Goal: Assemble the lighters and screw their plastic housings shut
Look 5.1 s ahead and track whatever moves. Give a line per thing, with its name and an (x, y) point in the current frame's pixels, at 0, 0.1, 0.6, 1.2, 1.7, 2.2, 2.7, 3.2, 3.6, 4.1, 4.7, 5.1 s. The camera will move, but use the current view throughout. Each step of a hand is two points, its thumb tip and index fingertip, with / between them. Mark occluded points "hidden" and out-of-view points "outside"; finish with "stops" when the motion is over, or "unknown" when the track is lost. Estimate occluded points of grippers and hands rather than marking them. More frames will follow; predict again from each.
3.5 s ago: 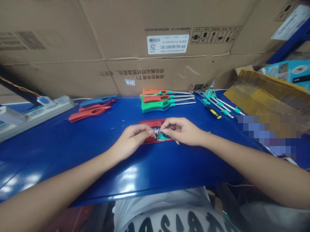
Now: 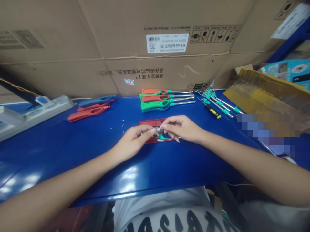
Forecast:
small lighter valve assembly: (158, 130) (158, 130) (158, 130) (158, 130) (158, 129) (158, 129) (159, 130) (159, 130) (158, 129) (158, 129) (155, 134) (152, 138)
left hand: (158, 130)/(159, 134) (158, 131)/(159, 136) (156, 129)/(158, 134) (158, 132)/(161, 134) (158, 130)/(160, 130) (158, 130)/(161, 130) (158, 132)/(159, 134) (158, 131)/(160, 133) (157, 130)/(160, 132) (158, 130)/(161, 131) (155, 133)/(157, 135) (153, 140)/(151, 140)

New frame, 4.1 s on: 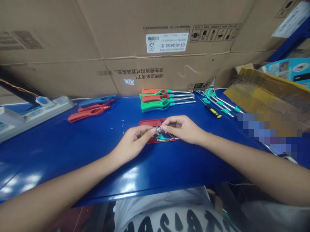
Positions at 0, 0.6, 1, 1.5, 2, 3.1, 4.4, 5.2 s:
small lighter valve assembly: (158, 130) (155, 134) (152, 138) (152, 138) (153, 140) (153, 140) hidden hidden
left hand: (158, 130)/(161, 131) (155, 133)/(158, 135) (154, 140)/(151, 140) (152, 141)/(152, 141) (150, 143)/(152, 144) (151, 144)/(153, 142) (158, 149)/(167, 141) (151, 132)/(157, 119)
right hand: (160, 129)/(162, 131) (162, 124)/(162, 129) (163, 123)/(162, 127) (162, 124)/(162, 128) (161, 127)/(160, 130) (169, 139)/(163, 140) (176, 136)/(174, 139) (169, 122)/(170, 122)

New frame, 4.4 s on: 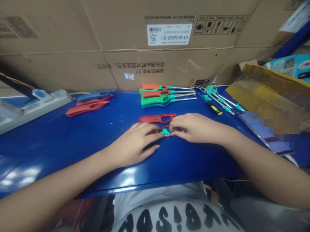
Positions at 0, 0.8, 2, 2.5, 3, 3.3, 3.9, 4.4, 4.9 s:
red utility lighter with metal nozzle: (162, 133) (160, 134) (159, 135) (159, 134) (160, 131) (160, 129) (161, 124) (161, 127) (161, 136)
red plastic housing cover: (157, 119) (159, 119) (157, 133) (158, 132) hidden hidden hidden hidden hidden
left hand: (157, 145)/(167, 137) (150, 127)/(157, 115) (151, 140)/(153, 134) (152, 139)/(153, 132) (154, 134)/(153, 130) (151, 132)/(151, 131) (152, 130)/(152, 124) (156, 136)/(156, 123) (160, 143)/(155, 136)
right hand: (176, 132)/(174, 135) (169, 118)/(171, 118) (167, 137)/(166, 130) (168, 137)/(166, 130) (168, 134)/(167, 132) (168, 132)/(170, 129) (172, 125)/(177, 124) (171, 124)/(170, 127) (169, 138)/(163, 133)

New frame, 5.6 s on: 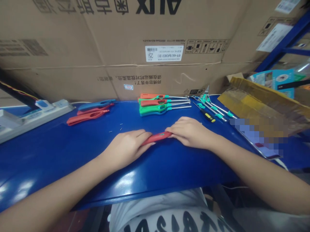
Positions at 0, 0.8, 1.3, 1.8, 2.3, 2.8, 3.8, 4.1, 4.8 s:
red utility lighter with metal nozzle: (158, 137) (154, 127) (157, 132) (156, 133) (157, 135) (160, 136) (164, 142) (161, 145) (169, 142)
black and yellow screwdriver: (206, 115) (206, 115) (206, 115) (206, 115) (206, 115) (206, 115) (153, 123) (137, 132) (176, 113)
tiny silver screw: hidden hidden hidden hidden hidden hidden (116, 138) (115, 139) (152, 134)
left hand: (152, 143)/(150, 139) (146, 134)/(144, 128) (149, 137)/(148, 132) (150, 141)/(151, 135) (151, 142)/(151, 135) (151, 143)/(151, 134) (156, 154)/(155, 145) (155, 156)/(157, 147) (160, 151)/(165, 138)
right hand: (169, 135)/(165, 133) (181, 123)/(181, 120) (173, 135)/(168, 128) (174, 131)/(170, 131) (172, 133)/(169, 134) (178, 133)/(179, 130) (158, 120)/(155, 120) (141, 129)/(138, 130) (180, 98)/(178, 106)

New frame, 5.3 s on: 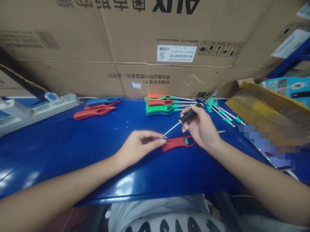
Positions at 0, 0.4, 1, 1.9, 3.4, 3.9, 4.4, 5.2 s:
black and yellow screwdriver: (184, 119) (185, 119) (184, 120) (184, 128) (189, 127) (188, 128) (187, 131) (179, 122)
tiny silver screw: (161, 137) (161, 136) (161, 137) (164, 146) hidden hidden hidden hidden
left hand: (166, 142)/(166, 139) (164, 138)/(164, 139) (163, 141)/(164, 136) (165, 150)/(162, 151) (166, 152)/(171, 138) (166, 152)/(171, 140) (165, 152)/(170, 140) (167, 152)/(172, 142)
right hand: (190, 104)/(185, 113) (193, 106)/(187, 113) (193, 106)/(186, 114) (186, 116)/(184, 123) (184, 124)/(187, 108) (182, 128)/(186, 110) (182, 132)/(186, 113) (175, 127)/(169, 101)

